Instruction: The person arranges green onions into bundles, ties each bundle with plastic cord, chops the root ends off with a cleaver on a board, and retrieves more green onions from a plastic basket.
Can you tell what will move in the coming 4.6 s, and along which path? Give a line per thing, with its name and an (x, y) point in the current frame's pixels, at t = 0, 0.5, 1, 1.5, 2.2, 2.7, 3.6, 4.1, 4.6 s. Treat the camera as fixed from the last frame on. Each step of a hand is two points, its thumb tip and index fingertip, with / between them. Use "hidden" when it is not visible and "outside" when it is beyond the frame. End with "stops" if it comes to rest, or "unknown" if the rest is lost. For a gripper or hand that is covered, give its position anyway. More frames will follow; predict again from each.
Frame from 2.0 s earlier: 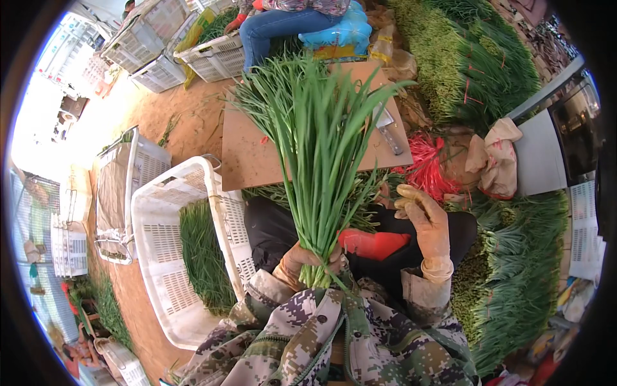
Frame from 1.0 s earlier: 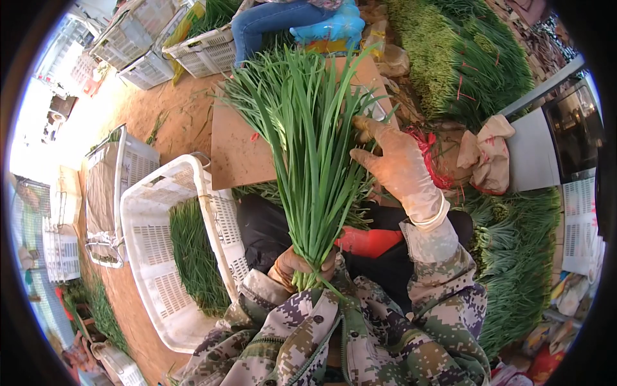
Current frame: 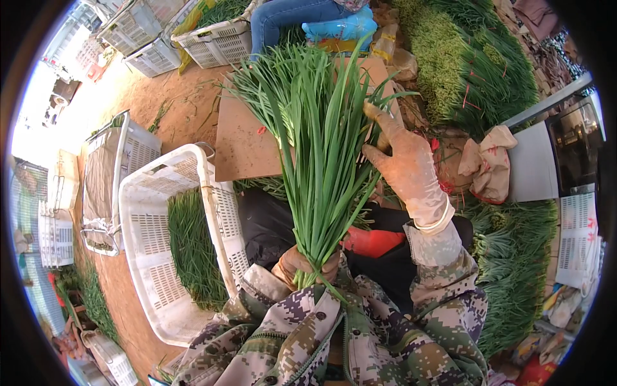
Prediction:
handful of green onions: (323, 174) (324, 176) (298, 172) (300, 174) (296, 160) (313, 156) (327, 158) (360, 140) (387, 156)
left hand: (309, 269)/(346, 235) (310, 271)/(347, 238) (297, 257)/(320, 235) (295, 269)/(330, 230) (288, 276)/(325, 238) (322, 240)/(321, 221) (330, 246)/(329, 230) (337, 210)/(322, 177) (352, 221)/(343, 191)
right hand: (368, 153)/(371, 111) (369, 145)/(370, 133) (382, 183)/(387, 181) (403, 164)/(406, 166) (353, 224)/(350, 204) (334, 244)/(332, 230) (425, 231)/(395, 237) (365, 244)/(354, 237) (390, 189)/(388, 169)

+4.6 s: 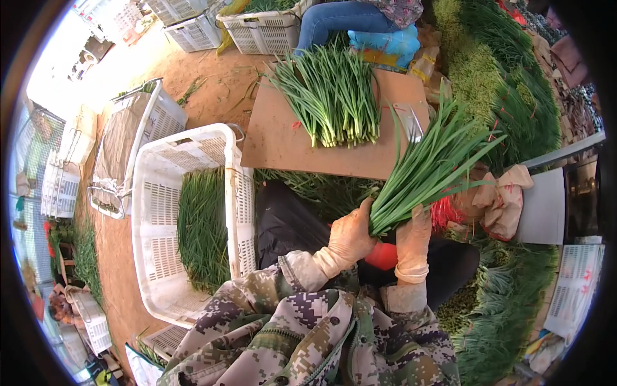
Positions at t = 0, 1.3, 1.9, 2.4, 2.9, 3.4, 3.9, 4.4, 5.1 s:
handful of green onions: (419, 174) (431, 205) (412, 203) (411, 182) (391, 163) (336, 71) hidden hidden hidden
left hand: (374, 231)/(370, 199) (375, 204)/(377, 188) (377, 192)/(391, 205) (398, 247)/(398, 221) (394, 245)/(393, 207) (357, 98)/(348, 108) (339, 105)/(315, 114) (343, 107)/(332, 89) (358, 107)/(363, 92)
right hand: (419, 206)/(418, 187) (436, 195)/(432, 178) (425, 188)/(417, 166) (403, 191)/(405, 177) (389, 170)/(392, 155) (333, 75)/(350, 64) (384, 92)/(389, 79) (384, 108)/(388, 111) (393, 91)/(392, 89)

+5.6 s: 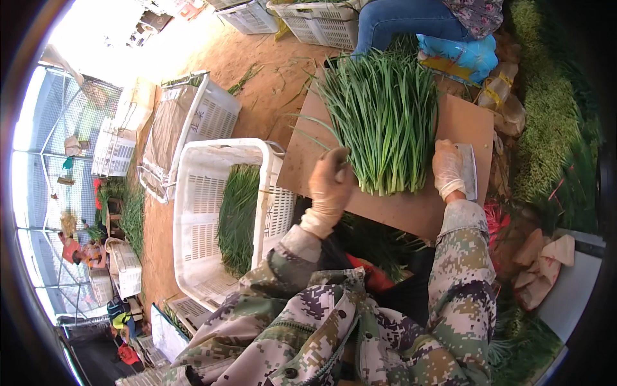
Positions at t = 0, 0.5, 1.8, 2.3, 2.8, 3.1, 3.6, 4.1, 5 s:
red plastic cord: (434, 143) (432, 141) (437, 147) (436, 149) (430, 145) (424, 139) (431, 130) (430, 130) (394, 123)
left hand: (351, 163)/(346, 149) (334, 153)/(328, 151) (342, 147)/(336, 144) (334, 145)/(331, 141) (335, 145)/(328, 147) (334, 140)/(331, 141) (337, 145)/(337, 143) (343, 144)/(341, 143) (356, 123)/(352, 126)
right hand: (441, 147)/(439, 147) (441, 147)/(441, 145) (453, 147)/(456, 141) (450, 149)/(451, 148) (442, 144)/(439, 145) (437, 142)/(429, 137) (431, 136)/(429, 136) (432, 136)/(428, 138) (407, 129)/(401, 135)

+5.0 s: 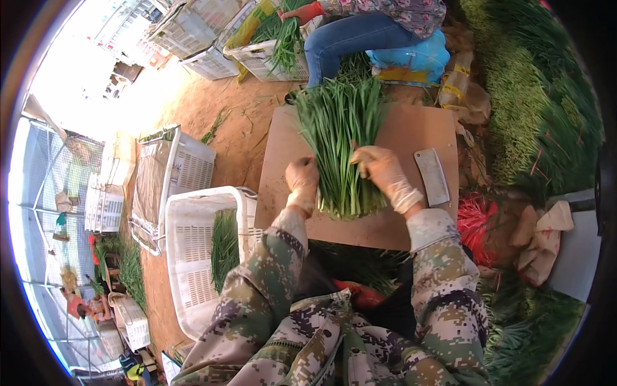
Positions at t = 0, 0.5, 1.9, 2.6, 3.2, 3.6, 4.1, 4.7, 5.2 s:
large bundle of green onions: (343, 145) (373, 151) (363, 166) (360, 169) stops
red plastic cord: (353, 147) (342, 160) (341, 189) (332, 182) stops
left hand: (314, 156)/(312, 160) (332, 138)/(327, 141) (333, 185)/(332, 188) (326, 184)/(324, 182) (325, 184)/(324, 183) stops
right hand: (358, 154)/(355, 160) (349, 171)/(340, 175) (348, 195)/(349, 189) (338, 189)/(342, 190) (336, 190)/(341, 193) (337, 190)/(342, 190) (332, 188)/(338, 188) (340, 191)/(339, 184) (338, 191)/(340, 186)

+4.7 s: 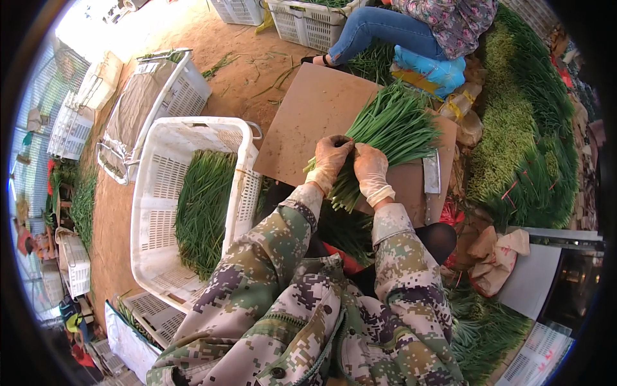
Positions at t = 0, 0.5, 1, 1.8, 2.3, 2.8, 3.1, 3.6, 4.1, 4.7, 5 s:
large bundle of green onions: (376, 135) (378, 134) (392, 137) (383, 141) (392, 140) (391, 141) (398, 142) (398, 137) (407, 140) stops
red plastic cord: (352, 143) (350, 143) (374, 158) (356, 146) (365, 141) (364, 141) (370, 138) stops
left hand: (351, 141)/(348, 142) (350, 141)/(350, 142) (376, 153)/(373, 153) (289, 115)/(288, 111) (304, 137)/(299, 137) (326, 157)/(319, 153) (323, 143)/(321, 142) (330, 141)/(319, 139) (381, 184)/(378, 152) (356, 193)/(342, 196) (340, 182)/(327, 186)
right hand: (358, 152)/(356, 146) (356, 150)/(357, 147) (371, 165)/(376, 157) (376, 147)/(368, 156) (383, 146)/(373, 154) (382, 145)/(372, 153) (383, 142)/(375, 150) (386, 142)/(376, 149) (386, 140)/(378, 147) (385, 139)/(376, 147) (381, 139)/(373, 149)

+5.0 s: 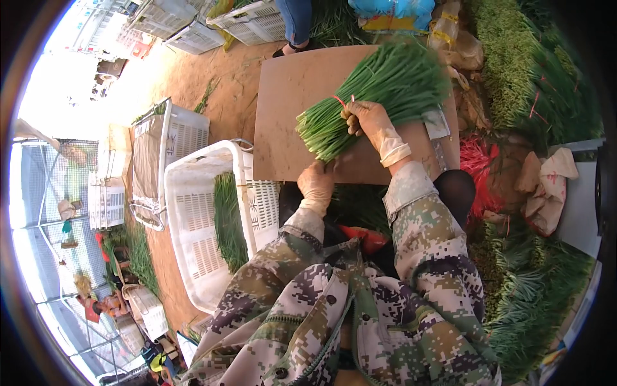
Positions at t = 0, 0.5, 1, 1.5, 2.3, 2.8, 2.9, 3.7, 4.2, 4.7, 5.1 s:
large bundle of green onions: (374, 95) (384, 91) (377, 95) (375, 93) (369, 94) (364, 98) (366, 102) (370, 96) (391, 99) (375, 63) (327, 57)
red plastic cord: (339, 100) (349, 99) (345, 122) (350, 127) (332, 95) (343, 125) (351, 132) (354, 127) (354, 131) hidden hidden
left hand: (333, 161)/(324, 169) (347, 128)/(333, 94) (344, 127)/(328, 90) (349, 131)/(328, 89) (357, 134)/(331, 97) (349, 131)/(325, 108) (351, 133)/(326, 107) (354, 134)/(330, 103) (387, 116)/(363, 98) (367, 122)/(359, 87) (336, 159)/(317, 93)
right hand: (349, 102)/(345, 116) (347, 102)/(344, 114) (344, 129)/(344, 141) (357, 141)/(355, 153) (328, 83)/(326, 100) (347, 144)/(356, 153) (360, 152)/(365, 160) (371, 163)/(375, 148) (364, 119)/(375, 113) (348, 143)/(379, 106) (317, 175)/(324, 139)

